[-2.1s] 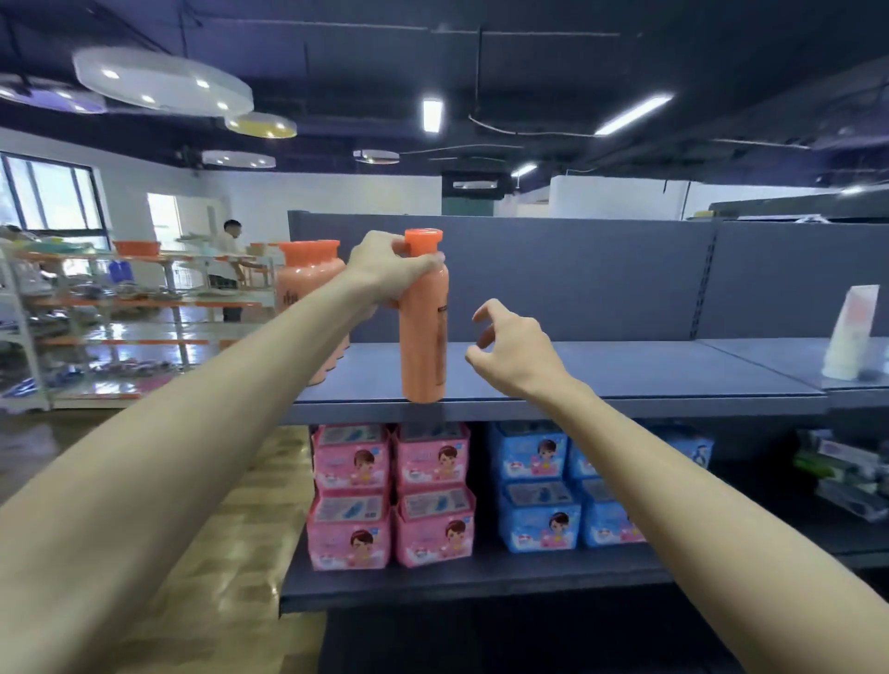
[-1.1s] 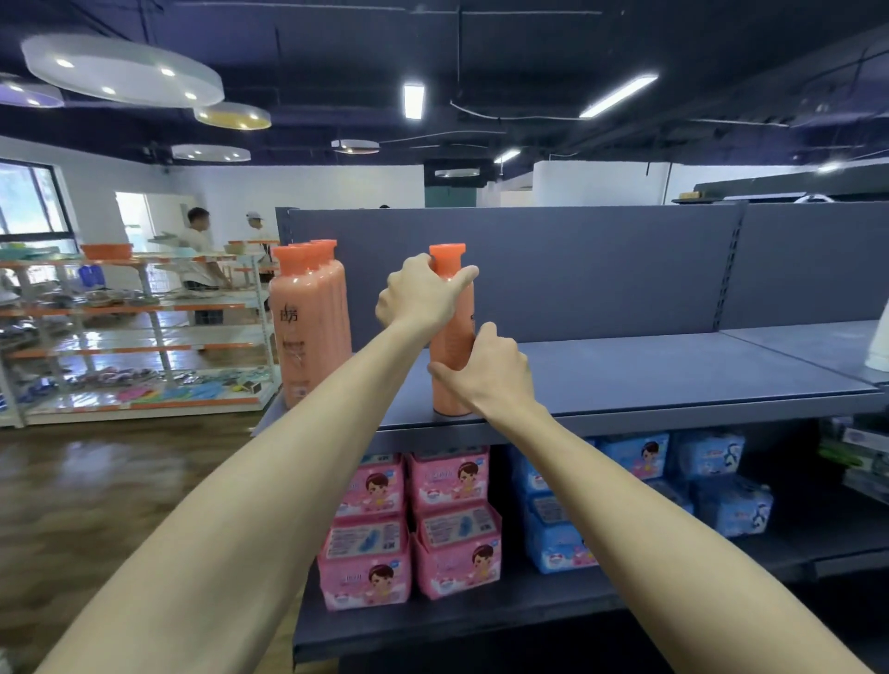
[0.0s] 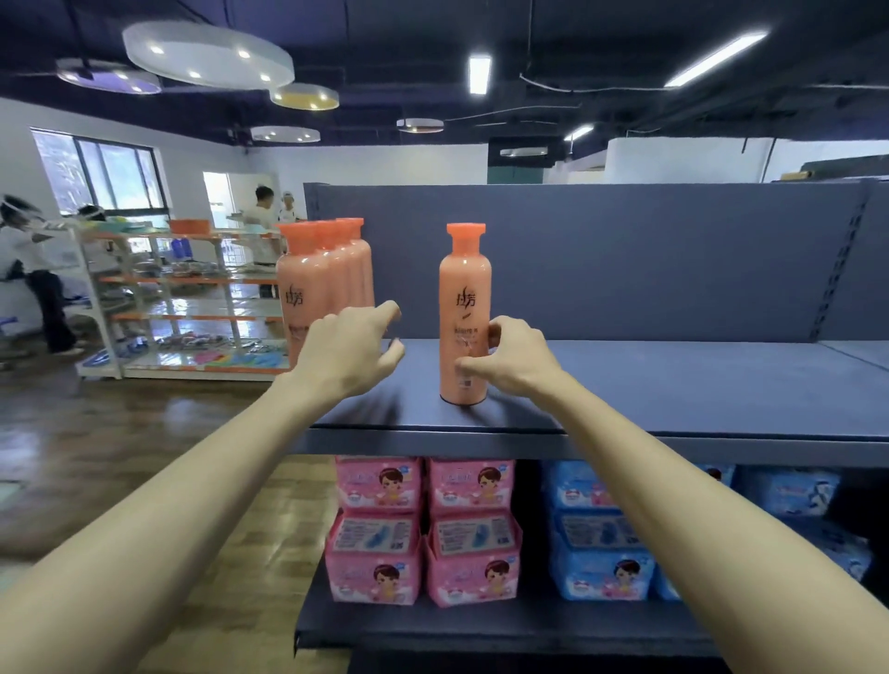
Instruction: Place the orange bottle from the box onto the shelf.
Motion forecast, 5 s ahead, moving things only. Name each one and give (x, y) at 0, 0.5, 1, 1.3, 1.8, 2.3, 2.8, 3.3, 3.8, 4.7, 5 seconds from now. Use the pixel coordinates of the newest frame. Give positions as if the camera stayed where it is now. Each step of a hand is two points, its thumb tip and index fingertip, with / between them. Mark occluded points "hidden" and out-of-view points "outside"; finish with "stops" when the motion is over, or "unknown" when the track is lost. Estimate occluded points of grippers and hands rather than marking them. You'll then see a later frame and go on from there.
orange shampoo bottle: (464, 315) (414, 298) (396, 279) stops
left hand: (393, 338)/(393, 317) (387, 361)/(377, 348) (395, 345)/(395, 333) (395, 343)/(394, 329) (396, 346)/(396, 331) (407, 346)/(398, 333) (529, 380)/(523, 357) (583, 673)/(571, 638) outside outside outside
right hand: (461, 362)/(475, 342) (406, 338)/(421, 323) (391, 321)/(401, 311) (392, 320)/(402, 310) (396, 325)/(413, 322) (426, 325)/(448, 297) (529, 386)/(545, 346) (597, 660)/(609, 598) outside outside outside

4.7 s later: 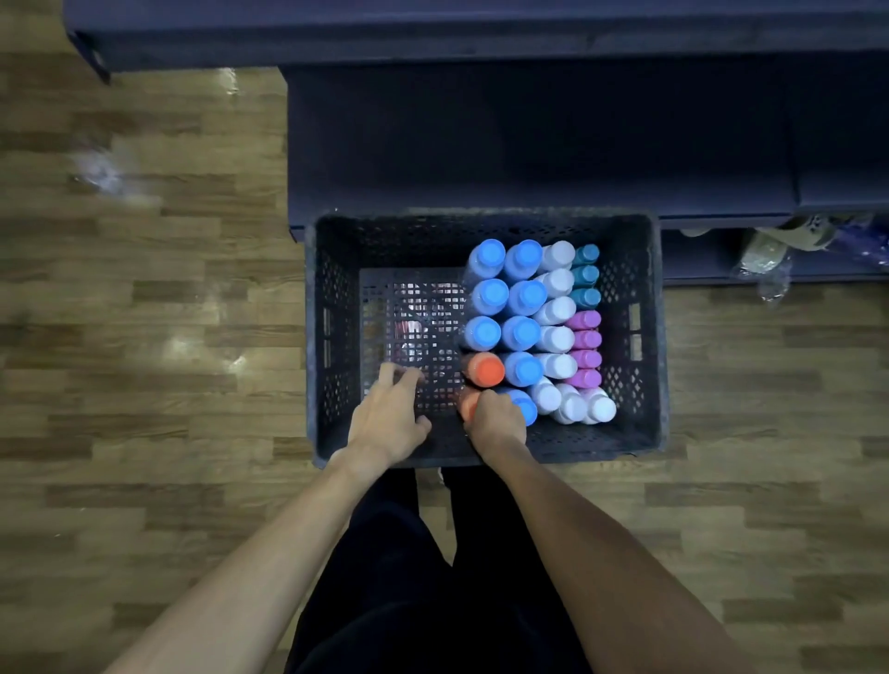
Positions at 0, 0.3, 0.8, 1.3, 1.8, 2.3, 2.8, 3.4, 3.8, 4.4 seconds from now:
orange shampoo bottle: (469, 404) (460, 387) (506, 261) hidden hidden hidden hidden hidden hidden hidden
left hand: (424, 417)/(420, 377) (414, 399)/(409, 354) (419, 248)/(412, 179) unknown
right hand: (474, 421)/(484, 409) (461, 387)/(484, 364) (507, 209)/(521, 160) unknown

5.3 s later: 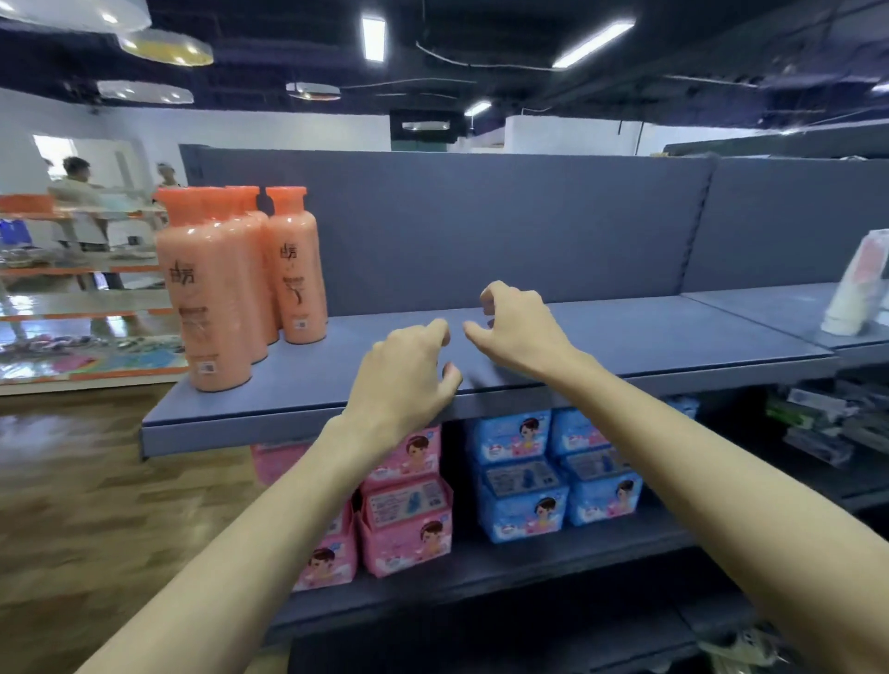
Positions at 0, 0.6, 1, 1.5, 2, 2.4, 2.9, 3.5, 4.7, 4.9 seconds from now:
orange shampoo bottle: hidden outside outside outside outside outside outside (480, 567) (405, 290) (401, 292)
left hand: (451, 357)/(443, 339) (521, 598)/(509, 582) outside outside outside outside outside (436, 572)/(432, 545) (367, 302)/(356, 274) (356, 316)/(349, 284)
right hand: (466, 324)/(484, 305) (542, 572)/(552, 554) outside outside outside outside outside (467, 557)/(473, 526) (389, 234)/(401, 243) (386, 235)/(403, 228)

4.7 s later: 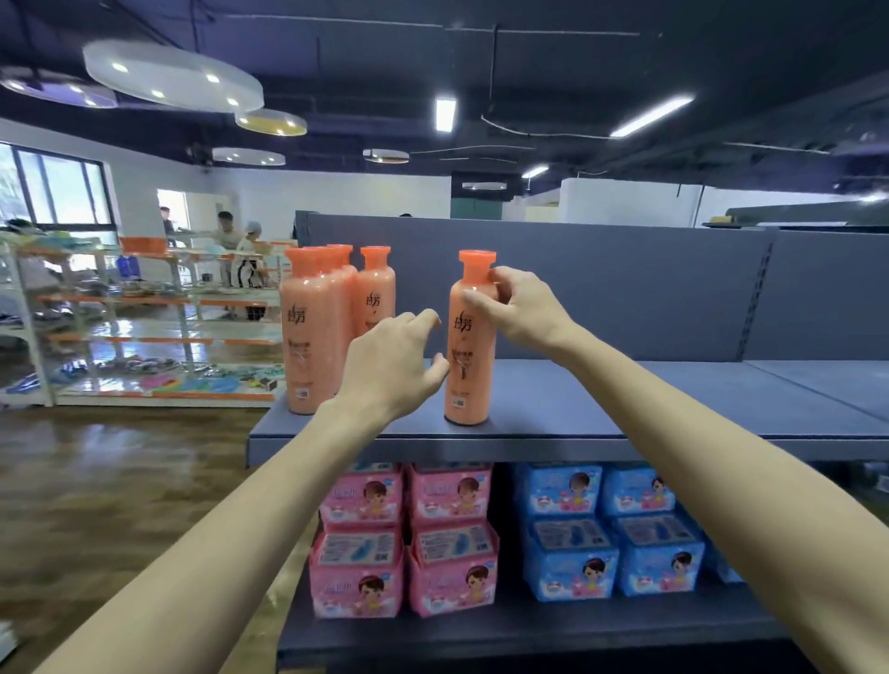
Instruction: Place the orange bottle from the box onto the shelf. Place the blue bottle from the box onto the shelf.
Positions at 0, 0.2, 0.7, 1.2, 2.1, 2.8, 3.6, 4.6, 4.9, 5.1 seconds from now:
orange shampoo bottle: (471, 339) (466, 339) (448, 337) (371, 327) (366, 321) (369, 309) stops
left hand: (441, 347)/(433, 323) (430, 358)/(425, 331) (394, 359)/(388, 336) (348, 362)/(341, 344) (329, 365)/(328, 345) (391, 375)/(390, 351) (453, 638)/(443, 614) outside outside outside
right hand: (464, 292)/(472, 299) (461, 292)/(473, 286) (432, 368)/(460, 350) (355, 360)/(389, 345) (352, 350)/(381, 339) (406, 354)/(440, 333) (472, 625)/(490, 591) outside outside outside

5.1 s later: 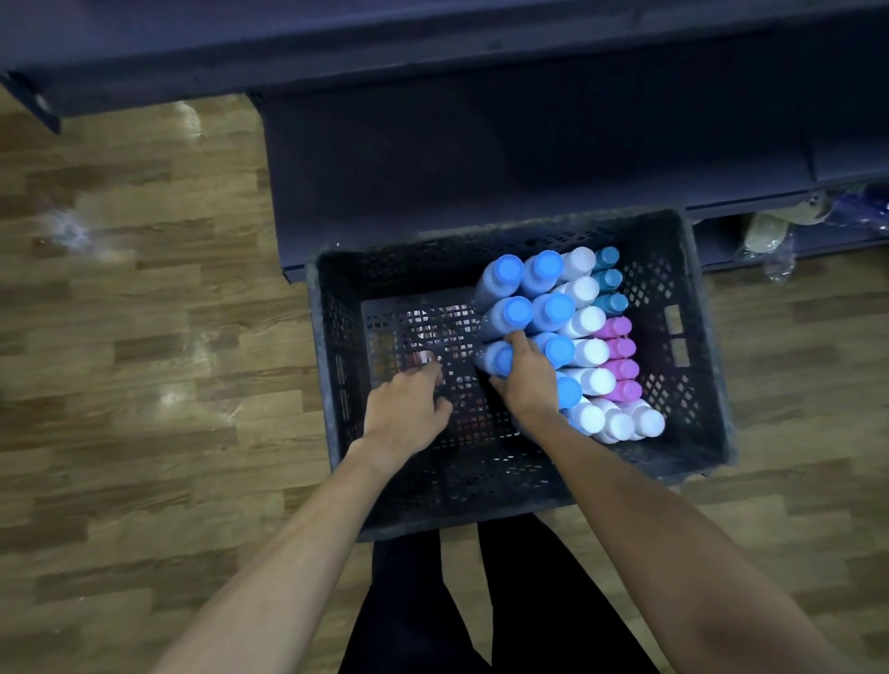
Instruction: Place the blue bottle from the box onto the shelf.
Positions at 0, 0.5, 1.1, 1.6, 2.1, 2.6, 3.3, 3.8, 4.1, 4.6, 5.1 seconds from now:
blue shampoo bottle: (495, 359) (545, 312) hidden hidden hidden hidden hidden hidden hidden hidden hidden
left hand: (444, 393)/(438, 383) (451, 319)/(447, 299) unknown
right hand: (497, 378)/(508, 343) (534, 325)/(564, 280) unknown

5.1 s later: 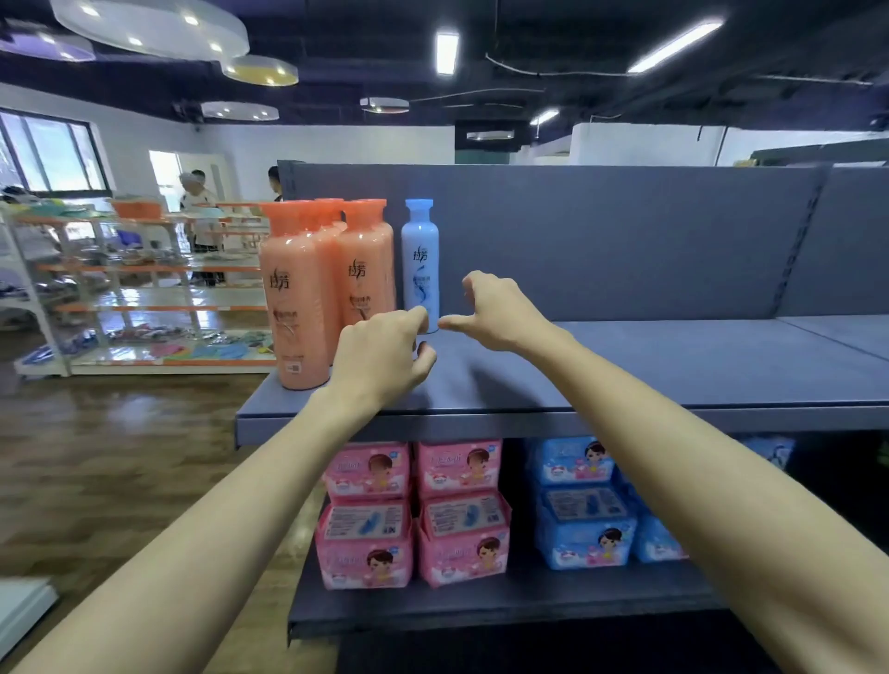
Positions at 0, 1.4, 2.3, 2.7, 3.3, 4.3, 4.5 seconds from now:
blue shampoo bottle: hidden outside outside outside outside (523, 640) (537, 578)
left hand: (423, 340)/(419, 329) outside outside outside outside (476, 630)/(473, 595) (481, 572)/(478, 537)
right hand: (438, 323)/(468, 297) outside outside outside outside (503, 628)/(511, 594) (513, 564)/(525, 534)

